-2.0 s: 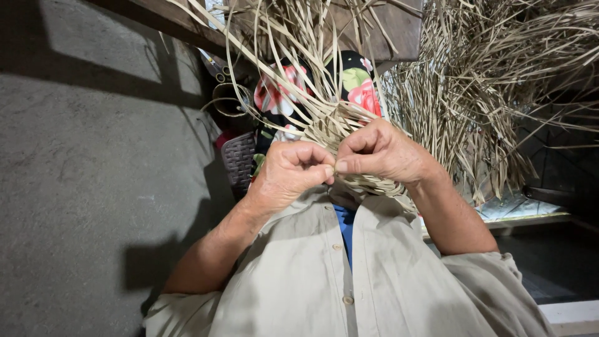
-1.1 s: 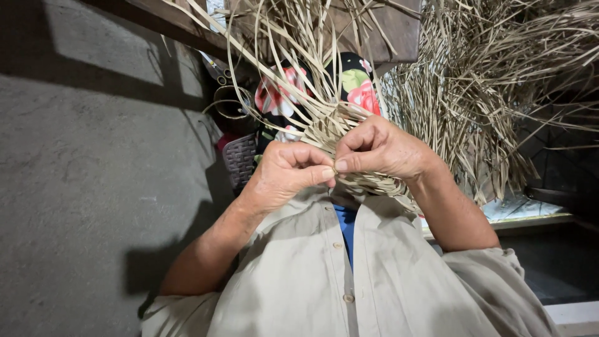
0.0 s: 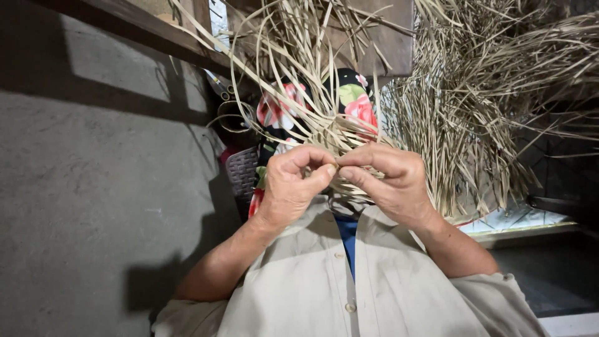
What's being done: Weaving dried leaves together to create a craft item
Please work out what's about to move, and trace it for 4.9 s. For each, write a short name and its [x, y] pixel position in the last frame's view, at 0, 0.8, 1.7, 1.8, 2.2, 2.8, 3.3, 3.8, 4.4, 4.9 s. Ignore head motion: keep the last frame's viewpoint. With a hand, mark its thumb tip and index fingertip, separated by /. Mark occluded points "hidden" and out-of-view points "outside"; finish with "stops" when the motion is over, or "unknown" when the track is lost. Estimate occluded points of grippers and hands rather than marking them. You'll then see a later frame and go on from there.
single dried leaf strip: [337, 167] [351, 164] [411, 146] [388, 149] [306, 160] [277, 136] [310, 172] [314, 140] [329, 142] [323, 140]
left hand: [334, 171]/[336, 165] [345, 171]/[344, 171] [336, 185]/[334, 189] [328, 185]/[328, 186] [278, 168]/[271, 168] [52, 151]/[117, 166] [314, 125]/[318, 136] [232, 45]/[233, 49] [214, 35]/[212, 38] [323, 145]/[325, 137]
right hand: [341, 172]/[339, 167] [353, 157]/[354, 158] [554, 78]/[537, 95] outside [342, 172]/[327, 135] [383, 155]/[379, 155] [340, 225]/[339, 219] [396, 208]/[388, 187] [481, 242]/[464, 242] [329, 152]/[327, 151]

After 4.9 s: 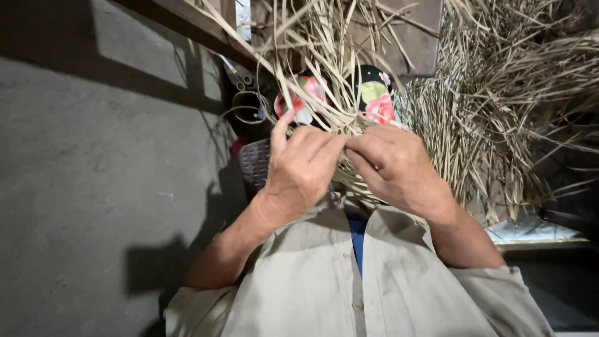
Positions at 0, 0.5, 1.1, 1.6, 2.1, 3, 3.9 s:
partly woven bundle of dried leaves: [351, 126] [351, 126] [351, 126] [351, 126] [340, 151] [346, 171] [352, 176]
single dried leaf strip: [344, 139] [311, 167] [327, 159] [327, 141] [357, 94] [341, 172] hidden
left hand: [344, 144]/[346, 135] [278, 149]/[279, 154] [329, 164]/[331, 156] [309, 161]/[311, 159] [319, 149]/[320, 152] [319, 149]/[321, 149] [322, 148]/[326, 153]
right hand: [349, 152]/[347, 150] [354, 182]/[349, 187] [331, 163]/[332, 163] [375, 74]/[380, 74] [339, 148]/[348, 143] [321, 142]/[312, 144] [319, 147]/[324, 148]

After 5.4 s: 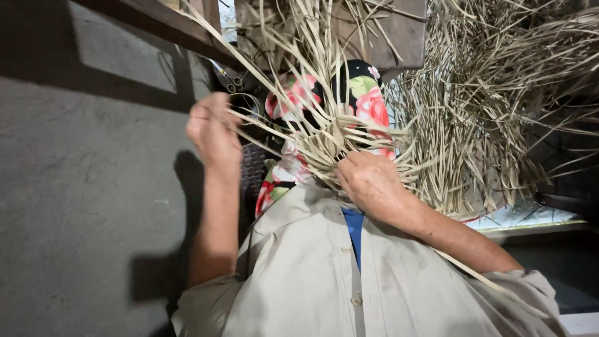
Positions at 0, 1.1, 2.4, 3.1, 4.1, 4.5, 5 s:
partly woven bundle of dried leaves: [332, 145] [322, 146] [337, 159] [325, 164] [309, 170] [322, 143] [326, 143]
left hand: [224, 96]/[222, 102] [297, 140]/[298, 130] [313, 145]/[306, 150] [313, 147]/[301, 148] [255, 159]/[264, 166] [276, 160]/[272, 158] [290, 144]/[292, 145]
right hand: [335, 169]/[349, 176] [331, 165]/[338, 129] [454, 87]/[506, 48] [343, 171]/[346, 170] [348, 200]/[344, 159] [356, 184]/[351, 171] [353, 187]/[349, 169]

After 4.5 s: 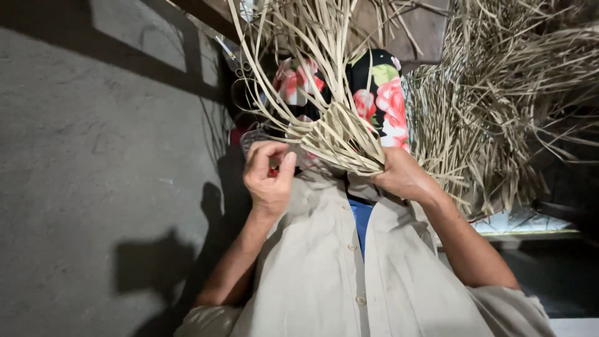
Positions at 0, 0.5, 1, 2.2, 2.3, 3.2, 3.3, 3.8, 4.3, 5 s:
partly woven bundle of dried leaves: [337, 139] [343, 139] [345, 139] [335, 148] [338, 148] [341, 139] [341, 138] [346, 137] [349, 136] [355, 138]
left hand: [292, 152]/[288, 150] [308, 137]/[308, 138] [319, 137]/[308, 142] [320, 118]/[311, 119] [329, 129]/[314, 124] [315, 136]/[311, 136] [315, 135]/[310, 135] [326, 130]/[300, 126] [328, 127]/[313, 112] [346, 121]/[321, 120]
right hand: [367, 182]/[363, 169] [365, 186]/[362, 167] [360, 186]/[361, 169] [358, 186]/[367, 172] [359, 186]/[364, 171] [380, 129]/[373, 118] stops

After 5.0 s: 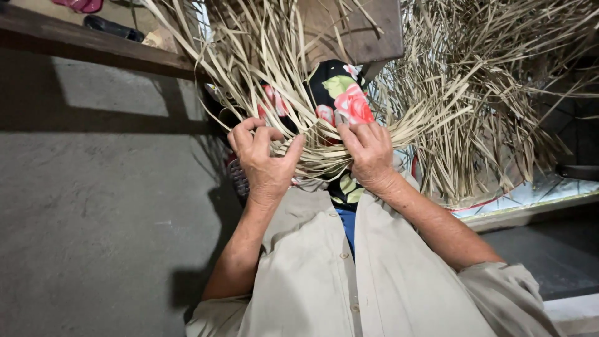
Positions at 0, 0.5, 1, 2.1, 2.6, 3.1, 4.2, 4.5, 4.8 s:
partly woven bundle of dried leaves: [318, 150] [320, 147] [310, 159] [301, 164] [306, 159] [297, 153] [320, 181] [321, 168] [330, 149]
left hand: [305, 136]/[280, 141] [311, 131]/[279, 140] [300, 147]/[269, 160] [291, 156]/[263, 169] [283, 156]/[276, 118] [236, 177]/[269, 170] [331, 143]/[334, 122] [252, 75]/[251, 66] [223, 62]/[225, 39]
right hand: [343, 136]/[336, 125] [342, 137]/[337, 126] [335, 150]/[325, 137] [323, 154]/[314, 146] [340, 143]/[327, 130] [333, 130]/[321, 123] [322, 197]/[316, 194] [361, 182]/[345, 175] [359, 198]/[371, 118]

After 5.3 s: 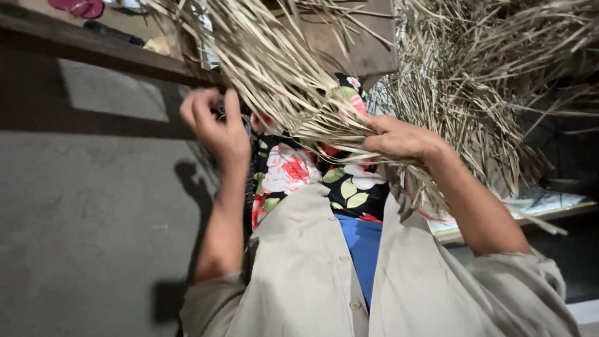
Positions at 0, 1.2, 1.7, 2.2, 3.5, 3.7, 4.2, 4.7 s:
partly woven bundle of dried leaves: [318, 117] [306, 132] [292, 135] [292, 140] [314, 138] [316, 126] [315, 124] [308, 113]
left hand: [233, 90]/[216, 93] [300, 144]/[296, 134] [284, 143]/[286, 139] [280, 140]/[281, 133] [310, 172]/[290, 165] [307, 136]/[293, 137] [247, 127]/[252, 138] [281, 137]/[283, 135]
right hand: [368, 147]/[349, 137] [312, 149]/[310, 137] [296, 150]/[294, 136] [299, 149]/[297, 137] [344, 115]/[342, 85] [332, 163]/[343, 96] [343, 160]/[339, 139] [338, 150]/[337, 144]

